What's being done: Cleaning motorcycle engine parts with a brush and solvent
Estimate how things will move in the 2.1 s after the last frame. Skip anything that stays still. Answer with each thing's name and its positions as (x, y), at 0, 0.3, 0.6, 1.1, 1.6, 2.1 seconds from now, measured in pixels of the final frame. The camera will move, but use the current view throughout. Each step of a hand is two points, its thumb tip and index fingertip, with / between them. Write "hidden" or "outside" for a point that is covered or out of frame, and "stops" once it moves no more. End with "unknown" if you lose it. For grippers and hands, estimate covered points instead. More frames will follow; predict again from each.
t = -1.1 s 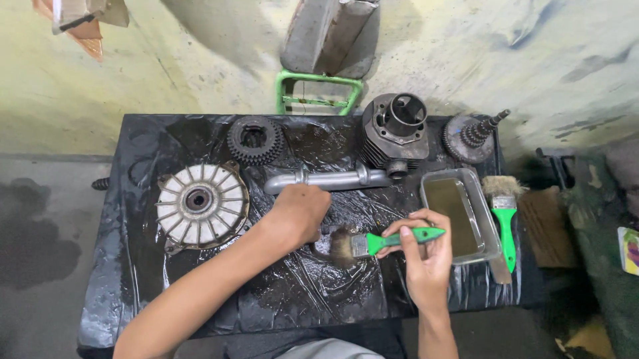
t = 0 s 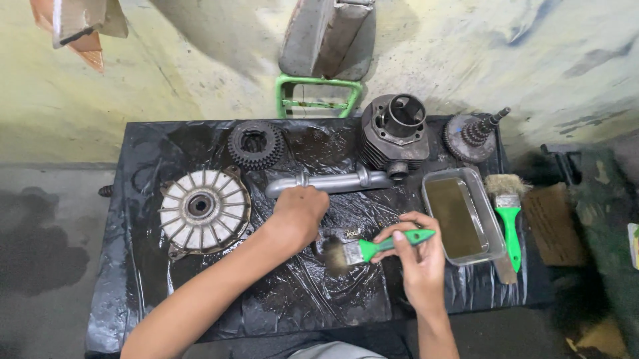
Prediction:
green-handled paintbrush with dark wet bristles: (377, 247) (408, 238) (397, 240) (400, 238) (399, 242) (392, 241)
right hand: (395, 235)/(401, 219) (432, 226)/(442, 217) (418, 226)/(429, 212) (422, 225)/(434, 216) (421, 230)/(432, 216) (412, 229)/(420, 214)

